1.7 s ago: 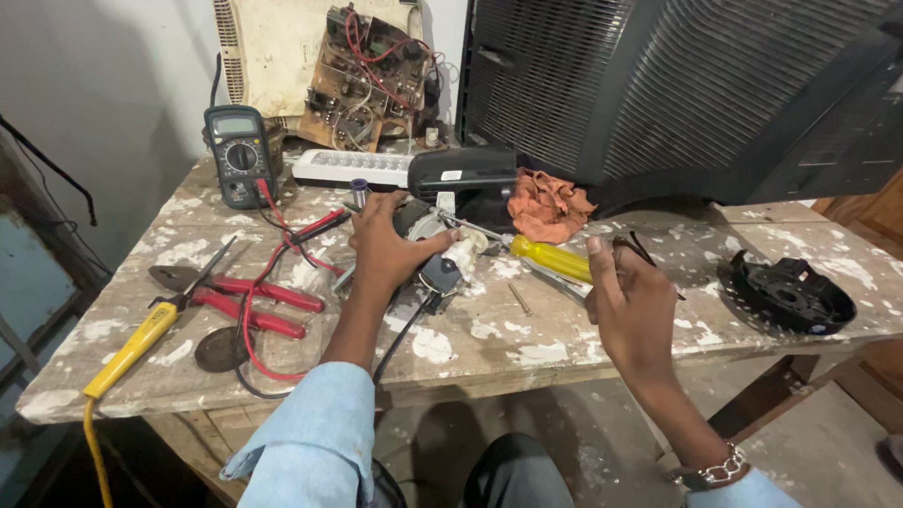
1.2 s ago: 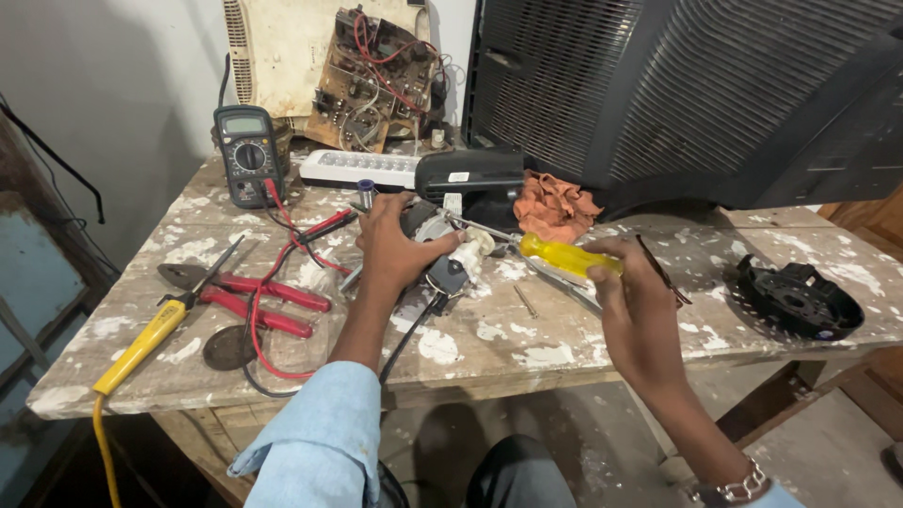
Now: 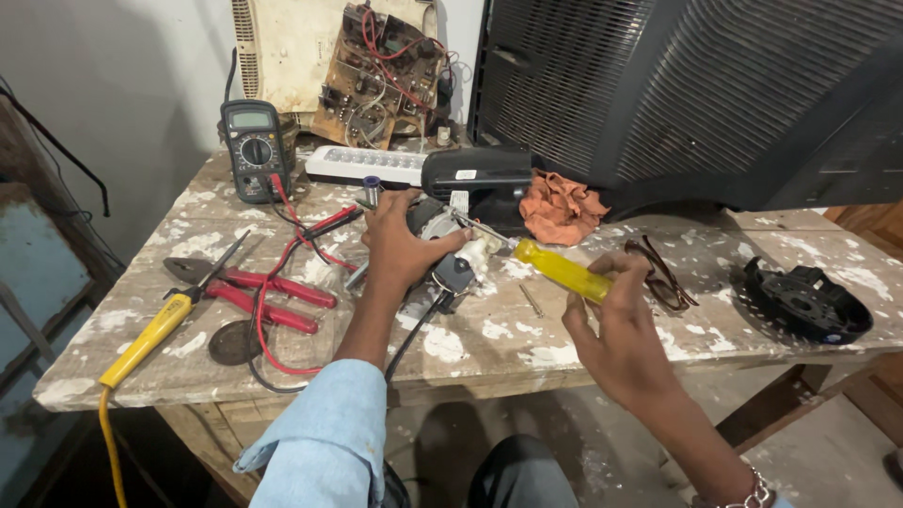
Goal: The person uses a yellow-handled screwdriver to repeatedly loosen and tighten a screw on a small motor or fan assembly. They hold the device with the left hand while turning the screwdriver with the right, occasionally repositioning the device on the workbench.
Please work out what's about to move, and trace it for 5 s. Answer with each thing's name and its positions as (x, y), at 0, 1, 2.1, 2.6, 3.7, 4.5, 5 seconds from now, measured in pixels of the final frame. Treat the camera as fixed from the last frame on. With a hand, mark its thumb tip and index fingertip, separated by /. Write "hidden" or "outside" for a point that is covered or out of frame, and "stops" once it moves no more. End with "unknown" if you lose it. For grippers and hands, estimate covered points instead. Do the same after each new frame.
right hand: (568, 295)/(598, 267) (599, 238)/(594, 306) (581, 274)/(593, 282) (567, 280)/(593, 262) (566, 272)/(590, 260) (574, 257)/(586, 254) (592, 239)/(602, 309)

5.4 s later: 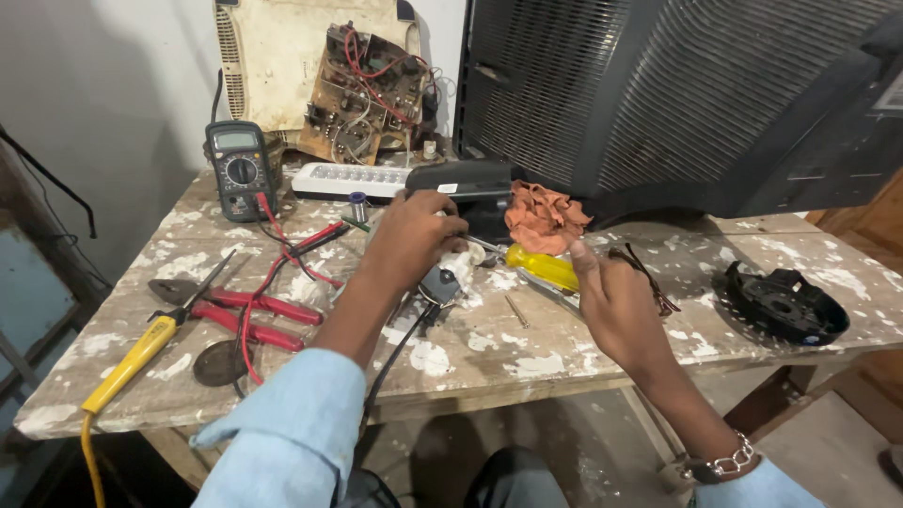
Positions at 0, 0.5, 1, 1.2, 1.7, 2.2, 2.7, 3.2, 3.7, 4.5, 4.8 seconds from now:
left hand: (461, 250)/(462, 233) (456, 243)/(451, 220) (451, 236)/(458, 234) (458, 238)/(462, 220) (459, 239)/(459, 232) (464, 248)/(454, 215) (456, 236)/(458, 231) (462, 246)/(456, 217) (459, 241)/(451, 225) (459, 250)/(413, 197) (455, 248)/(406, 212)
right hand: (572, 241)/(594, 292) (563, 283)/(581, 278) (572, 298)/(586, 263) (576, 280)/(593, 258) (567, 272)/(572, 270) (554, 288)/(572, 269) (552, 291)/(569, 260) (548, 263)/(559, 272) (544, 289)/(557, 259) (551, 285)/(560, 252) (537, 290)/(543, 253)

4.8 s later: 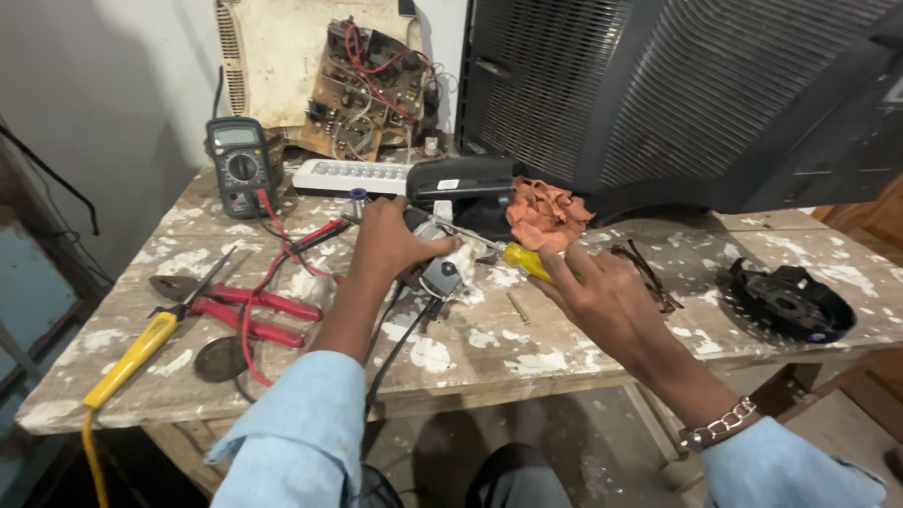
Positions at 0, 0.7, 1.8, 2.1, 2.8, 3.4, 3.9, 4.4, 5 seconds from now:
left hand: (457, 244)/(407, 209) (458, 243)/(402, 197) (460, 240)/(406, 199) (461, 239)/(407, 202) (465, 240)/(422, 188) (464, 240)/(436, 204) (453, 249)/(401, 205) (452, 226)/(405, 205) (446, 219)/(404, 200)
right hand: (539, 287)/(545, 249) (527, 283)/(542, 261) (523, 265)/(534, 249) (537, 282)/(511, 265) (536, 236)/(545, 249) (567, 280)/(539, 248) (534, 280)/(535, 253) (548, 246)/(540, 260) (550, 286)/(559, 252)

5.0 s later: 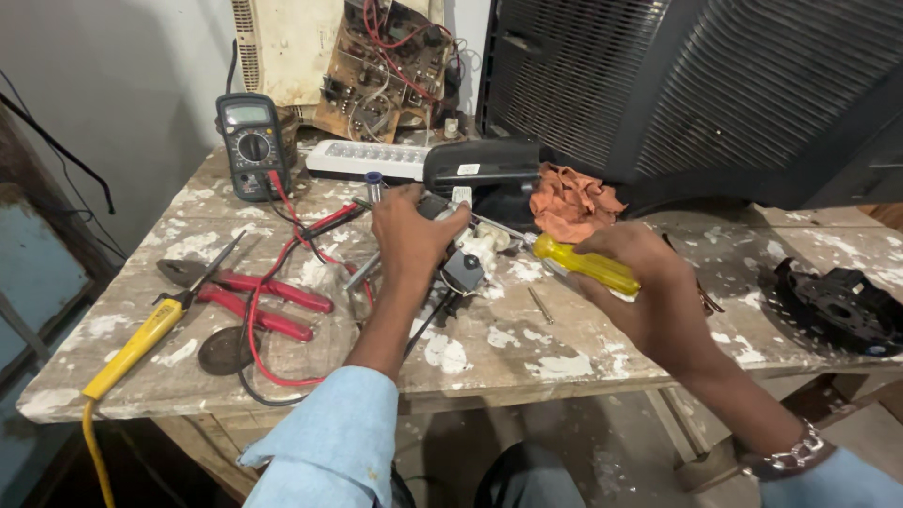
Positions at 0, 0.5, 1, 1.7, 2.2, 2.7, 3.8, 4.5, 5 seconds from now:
left hand: (464, 208)/(421, 186) (464, 217)/(418, 194) (472, 225)/(447, 185) (469, 232)/(425, 186) (474, 239)/(436, 194) (473, 232)/(437, 195) (447, 206)/(412, 194) (452, 213)/(424, 197) (443, 209)/(416, 192)
right hand: (574, 284)/(586, 247) (556, 282)/(568, 260) (571, 242)/(571, 268) (605, 282)/(563, 248) (568, 284)/(567, 250) (579, 240)/(568, 261) (575, 301)/(543, 267) (564, 266)/(570, 268) (570, 263)/(570, 234)

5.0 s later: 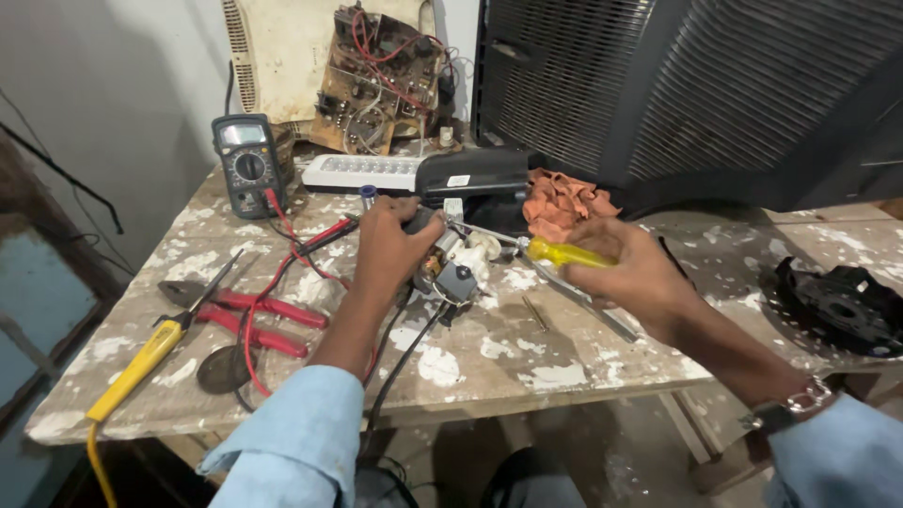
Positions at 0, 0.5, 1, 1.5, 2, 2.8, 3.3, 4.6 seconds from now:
yellow-handled screwdriver: (542, 250) (534, 258) (539, 255) (540, 256) (535, 258) (532, 267) (560, 253) (565, 301)
small electric motor: (442, 251) (440, 250) (441, 259) (444, 257) (441, 255) (445, 257) (439, 254) (423, 251)
left hand: (440, 218)/(413, 201) (442, 218)/(414, 202) (440, 227)/(420, 210) (440, 223)/(418, 204) (441, 219)/(420, 195) (450, 230)/(425, 211) (440, 220)/(396, 191) (514, 332)/(532, 322)
right hand: (565, 270)/(566, 240) (587, 276)/(536, 246) (562, 292)/(554, 252) (554, 273)/(556, 277) (590, 282)/(538, 254) (550, 303)/(556, 281) (573, 278)/(582, 241) (559, 332)/(555, 305)

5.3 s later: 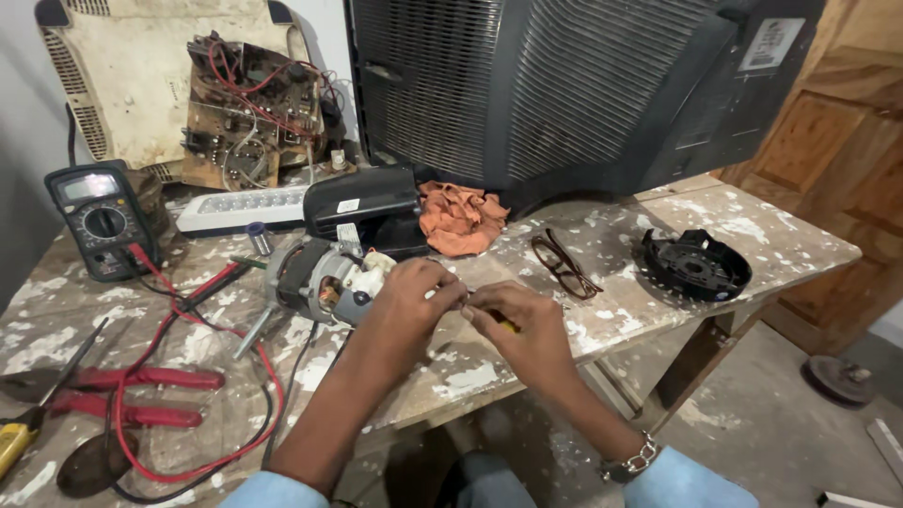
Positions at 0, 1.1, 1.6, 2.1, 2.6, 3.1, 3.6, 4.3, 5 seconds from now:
small electric motor: (326, 281) (326, 281) (339, 278) (339, 276) stops
long thin bolt: (464, 301) (410, 320) (385, 303) (337, 298) (345, 296) (341, 294) (348, 290) stops
left hand: (442, 315)/(462, 293) (407, 353)/(401, 315) (355, 309)/(289, 276) (336, 304)/(284, 282) (337, 291)/(291, 273) (336, 293)/(297, 275) (337, 289)/(303, 272) (340, 285)/(291, 268) (341, 287)/(306, 272)
right hand: (470, 316)/(472, 307) (421, 333)/(418, 314) (416, 320)/(409, 303) (378, 314)/(369, 301) (388, 313)/(380, 301) (385, 309)/(375, 295) (402, 291)/(384, 279) (409, 302)/(385, 282) (395, 299)/(384, 281)

